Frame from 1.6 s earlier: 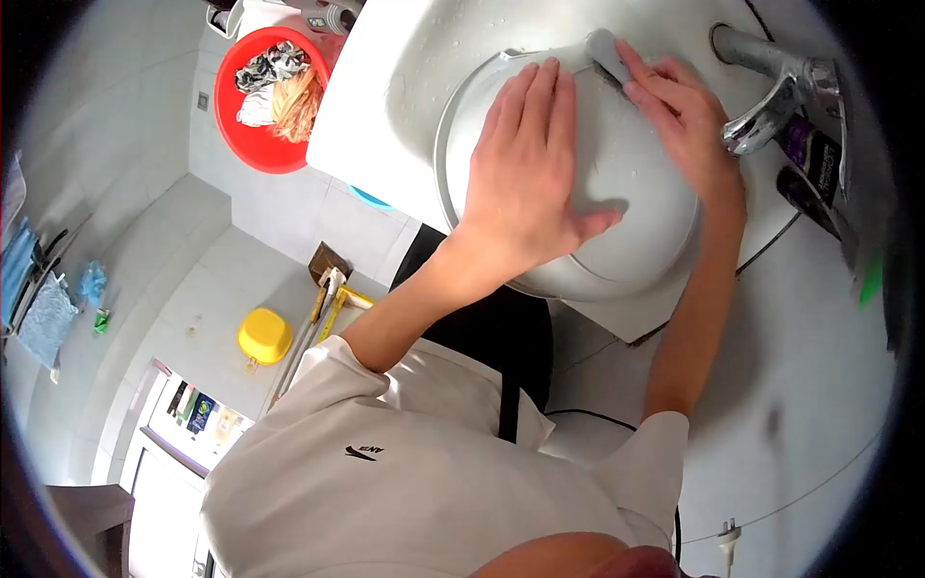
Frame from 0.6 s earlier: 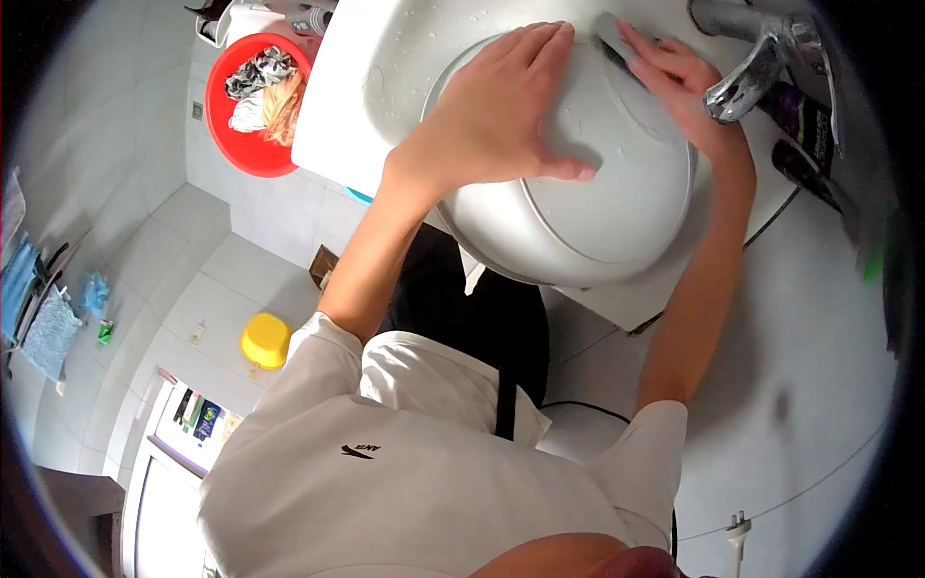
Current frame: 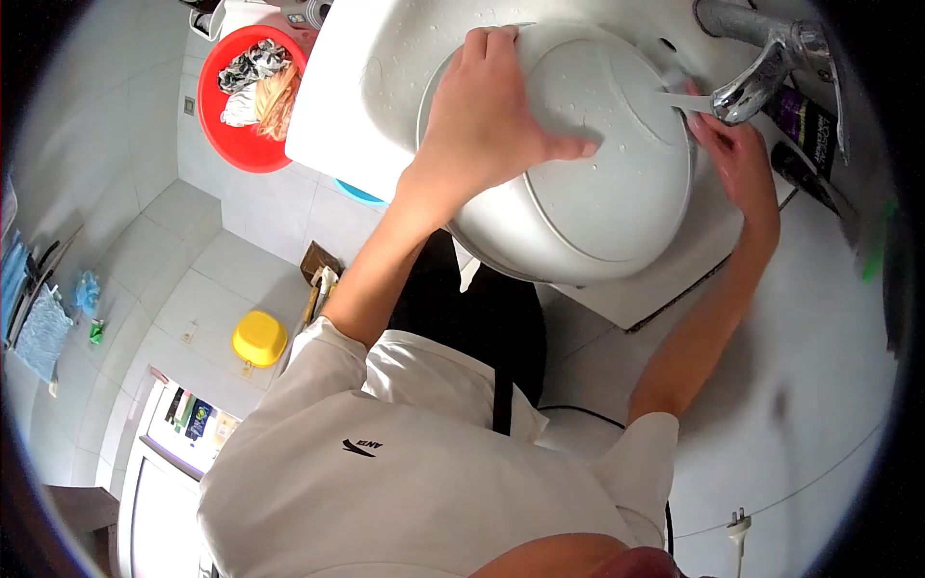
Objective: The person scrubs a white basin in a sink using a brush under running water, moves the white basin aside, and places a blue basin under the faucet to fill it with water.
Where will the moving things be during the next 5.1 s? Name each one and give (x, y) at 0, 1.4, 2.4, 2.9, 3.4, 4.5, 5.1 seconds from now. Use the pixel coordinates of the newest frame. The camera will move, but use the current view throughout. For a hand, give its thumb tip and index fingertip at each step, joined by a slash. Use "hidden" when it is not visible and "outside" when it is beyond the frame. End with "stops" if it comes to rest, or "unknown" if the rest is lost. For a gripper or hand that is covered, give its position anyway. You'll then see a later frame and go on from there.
white plastic basin: (558, 153) (547, 156) (555, 157) (565, 154) (546, 139) (555, 153) (557, 153)
gray scrub brush: (684, 95) (604, 34) (673, 85) (686, 95) (690, 158) (672, 95) (621, 56)
left hand: (579, 148)/(512, 31) (587, 81)/(546, 34) (596, 104)/(549, 63) (580, 138)/(526, 63) (575, 100)/(510, 17) (592, 108)/(543, 42) (589, 124)/(558, 23)
right hand: (695, 122)/(690, 92) (626, 58)/(622, 26) (685, 111)/(680, 79) (691, 127)/(692, 94) (700, 189)/(701, 149) (682, 125)/(678, 95) (640, 78)/(638, 42)

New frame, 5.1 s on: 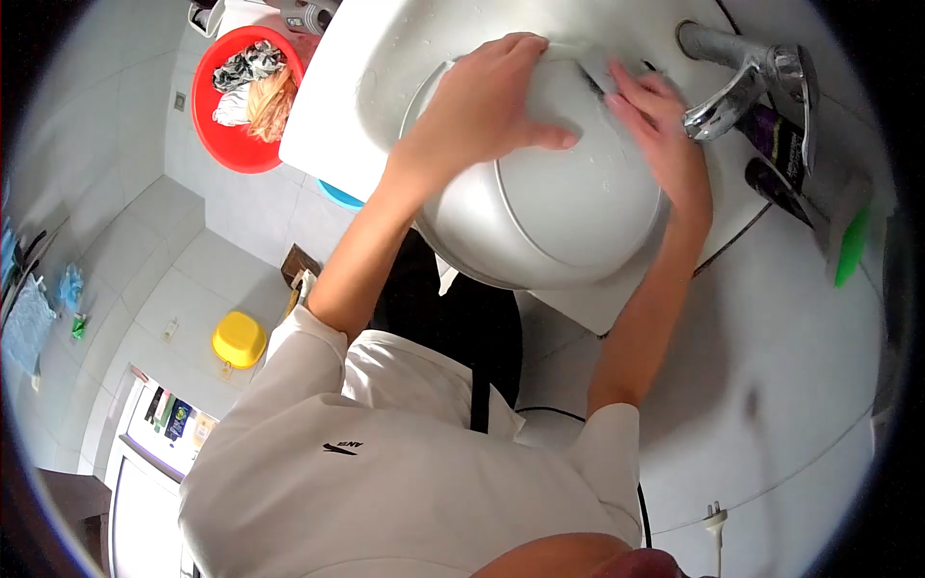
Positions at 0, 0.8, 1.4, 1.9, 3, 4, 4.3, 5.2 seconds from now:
gray scrub brush: (600, 77) (590, 61) (606, 65) (658, 149) (629, 208) (618, 179) (642, 126) (612, 141)
left hand: (565, 140)/(542, 44) (560, 142)/(506, 62) (564, 137)/(507, 72) (569, 117)/(521, 65) (568, 114)/(525, 67) (563, 100)/(527, 57) (562, 100)/(528, 64) (566, 98)/(523, 56)
right hand: (616, 97)/(616, 63) (604, 87)/(601, 55) (615, 85)/(618, 57) (661, 173)/(670, 140) (632, 235)/(638, 199) (631, 211)/(631, 176) (642, 154)/(649, 122) (620, 173)/(622, 140)

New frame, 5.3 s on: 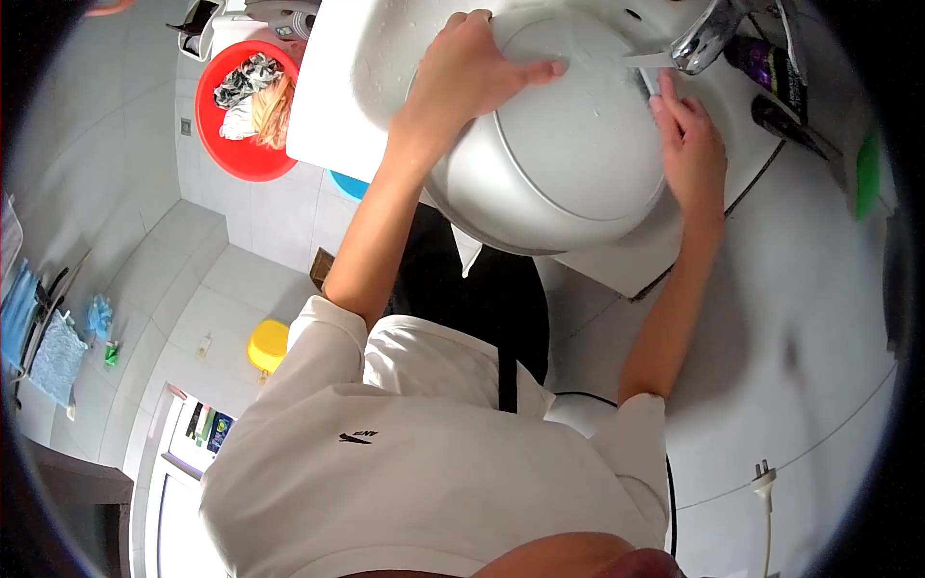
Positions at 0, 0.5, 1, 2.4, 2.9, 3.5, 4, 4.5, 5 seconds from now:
white plastic basin: (538, 129) (535, 133) (533, 137) (526, 137) (528, 139) (520, 163) (552, 162) (584, 152) (570, 143)
gray scrub brush: (652, 81) (522, 118) (569, 31) (611, 16) (644, 110) (647, 214) (559, 218) (614, 194) (663, 174)
left hand: (558, 60)/(509, 34) (478, 17)/(485, 7) (489, 32)/(480, 17) (536, 145)/(472, 65) (517, 61)/(533, 28) (540, 128)/(558, 83) (545, 230)/(609, 147) (559, 216)/(619, 142) (487, 187)/(575, 140)
right hand: (656, 103)/(657, 78) (551, 157)/(535, 107) (591, 54)/(590, 22) (615, 36)/(622, 12) (645, 127)/(667, 91) (642, 237)/(668, 201) (564, 262)/(594, 216) (605, 227)/(644, 194) (651, 200)/(681, 171)

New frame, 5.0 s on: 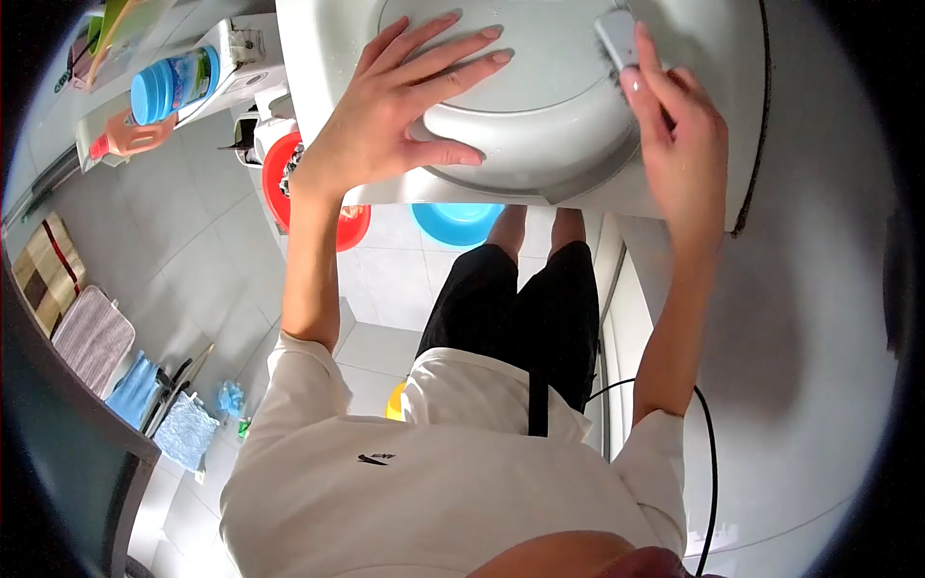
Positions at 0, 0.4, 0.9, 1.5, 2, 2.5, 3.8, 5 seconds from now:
white plastic basin: (512, 75) (502, 77) (493, 82) (492, 83) (482, 84) (479, 79) (473, 80) (491, 74)
gray scrub brush: (619, 46) (536, 104) (610, 62) (544, 82) (617, 42) (575, 59) (510, 93) (612, 24)
left hand: (472, 158)/(506, 67) (552, 146)/(522, 32) (543, 144)/(509, 35) (555, 142)/(514, 33) (530, 148)/(507, 37) (490, 159)/(489, 31) (507, 142)/(492, 38) (503, 149)/(507, 32)
right hand: (631, 81)/(631, 30) (558, 149)/(558, 83) (599, 113)/(601, 55) (557, 130)/(562, 65) (623, 89)/(623, 35) (583, 107)/(584, 46) (530, 131)/(527, 74) (623, 62)/(622, 12)

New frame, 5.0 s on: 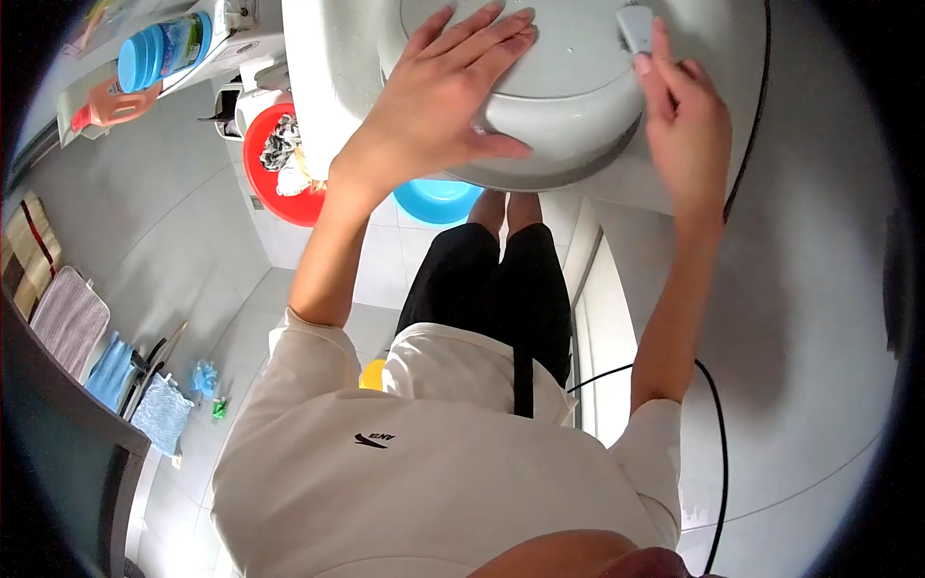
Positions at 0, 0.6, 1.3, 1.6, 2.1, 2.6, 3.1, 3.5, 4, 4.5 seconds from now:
white plastic basin: (515, 66) (505, 56) (506, 51) (499, 44) (503, 47) (493, 72) (499, 103) (480, 108) (492, 89) (492, 64)
gray scrub brush: (636, 33) (535, 82) (555, 88) (630, 15) (635, 6) (613, 61) (624, 61) (631, 61) (644, 28) (628, 46)
left hand: (516, 141)/(537, 27) (483, 141)/(515, 34) (521, 128)/(521, 13) (507, 125)/outside (496, 130)/(519, 5) (563, 117)/(539, 13) (550, 114)/(534, 21) (537, 117)/(523, 21) (511, 108)/(528, 21) (575, 108)/(543, 8)
right hand: (640, 71)/(648, 24) (554, 129)/(556, 67) (572, 126)/(580, 69) (635, 45)/(644, 8) (635, 34)/outside (622, 90)/(629, 46) outside (638, 68)/(647, 31) (647, 2)/(646, 5) (637, 70)/(649, 41)

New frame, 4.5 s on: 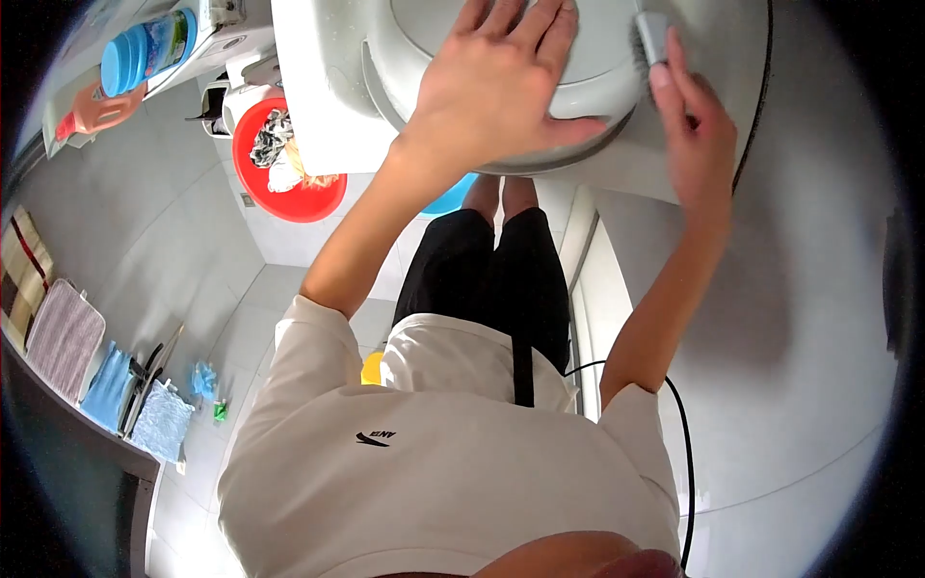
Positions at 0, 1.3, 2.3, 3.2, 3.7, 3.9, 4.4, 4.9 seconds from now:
white plastic basin: (509, 58) (537, 57) (543, 49) (554, 28) (507, 64) (513, 77) (558, 60) (613, 92)
gray scrub brush: (652, 43) (664, 34) (666, 53) (706, 120) (687, 121) (689, 98) (725, 40) (785, 82)
left hand: (599, 109)/outside (585, 120)/(603, 15) (567, 76)/(593, 13) (685, 17)/(662, 5) outside (524, 11)/outside outside outside
right hand: (663, 70)/(673, 38) (673, 41)/(668, 13) (676, 80)/(674, 35) (678, 95)/(719, 71) (678, 96)/(674, 100) (684, 71)/(681, 76) (693, 41)/(693, 32) (750, 89)/(757, 85)

